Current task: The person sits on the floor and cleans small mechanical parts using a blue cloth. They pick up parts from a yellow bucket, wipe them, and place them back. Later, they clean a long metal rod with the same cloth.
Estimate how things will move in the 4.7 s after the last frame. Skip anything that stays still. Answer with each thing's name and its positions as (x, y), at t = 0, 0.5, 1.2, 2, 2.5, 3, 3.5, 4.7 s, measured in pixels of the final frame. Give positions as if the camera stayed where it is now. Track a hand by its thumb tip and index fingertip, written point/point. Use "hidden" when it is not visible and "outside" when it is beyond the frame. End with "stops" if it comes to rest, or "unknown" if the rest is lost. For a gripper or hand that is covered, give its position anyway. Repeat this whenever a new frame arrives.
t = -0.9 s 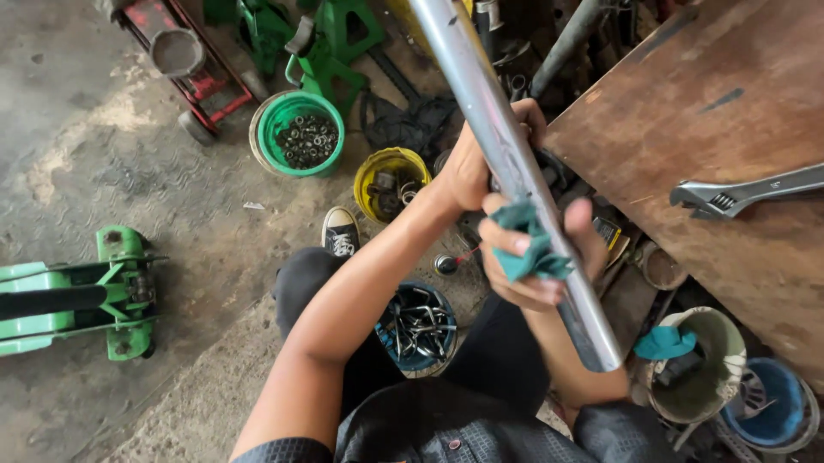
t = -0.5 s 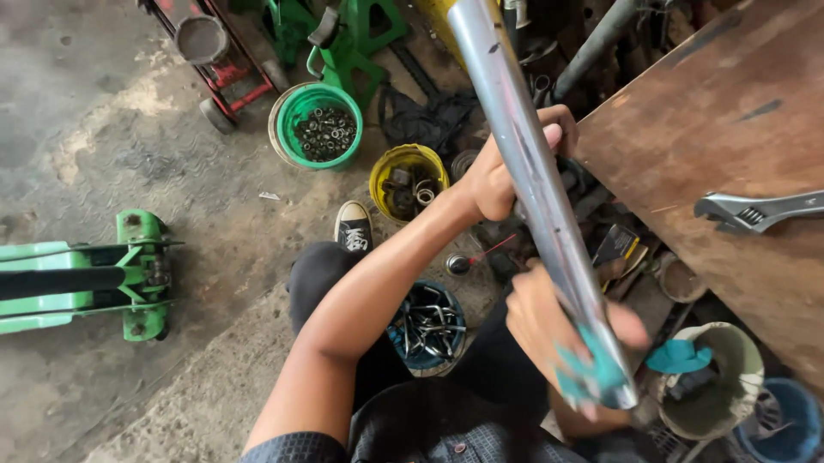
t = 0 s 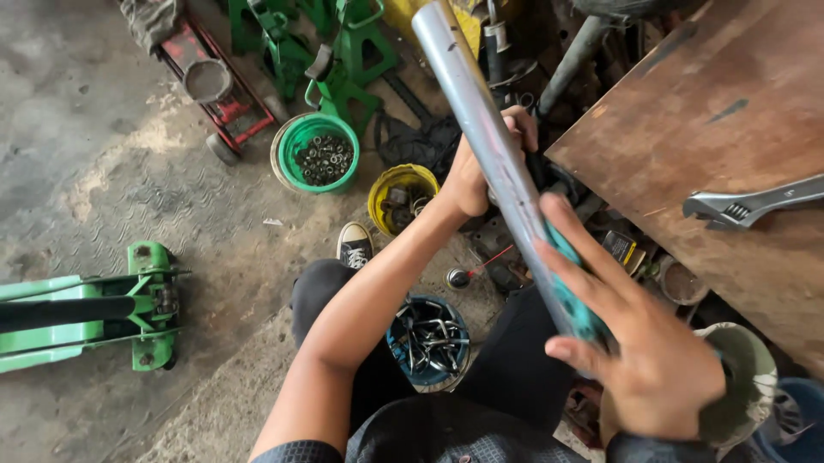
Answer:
T-shaped metal rod: (509, 174) (525, 174) (571, 223) (572, 164) (583, 120) (583, 121) (620, 63) (658, 80)
blue-green cloth: (575, 293) (429, 86) (512, 209) (541, 195) (550, 154) (545, 146) (545, 91) hidden
left hand: (511, 129)/(524, 148) (480, 134)/(498, 118) (532, 203)/(523, 156) (520, 160)/(531, 126) (549, 174)/(542, 108) (541, 144)/(531, 113) (549, 104)/(528, 61) unknown
right hand: (548, 324)/(552, 222) (451, 77)/(419, 59) (537, 150)/(493, 141) (514, 193)/(599, 186) (565, 151)/(576, 111) (563, 141)/(560, 98) (521, 85)/(559, 71) (470, 156)/(488, 131)

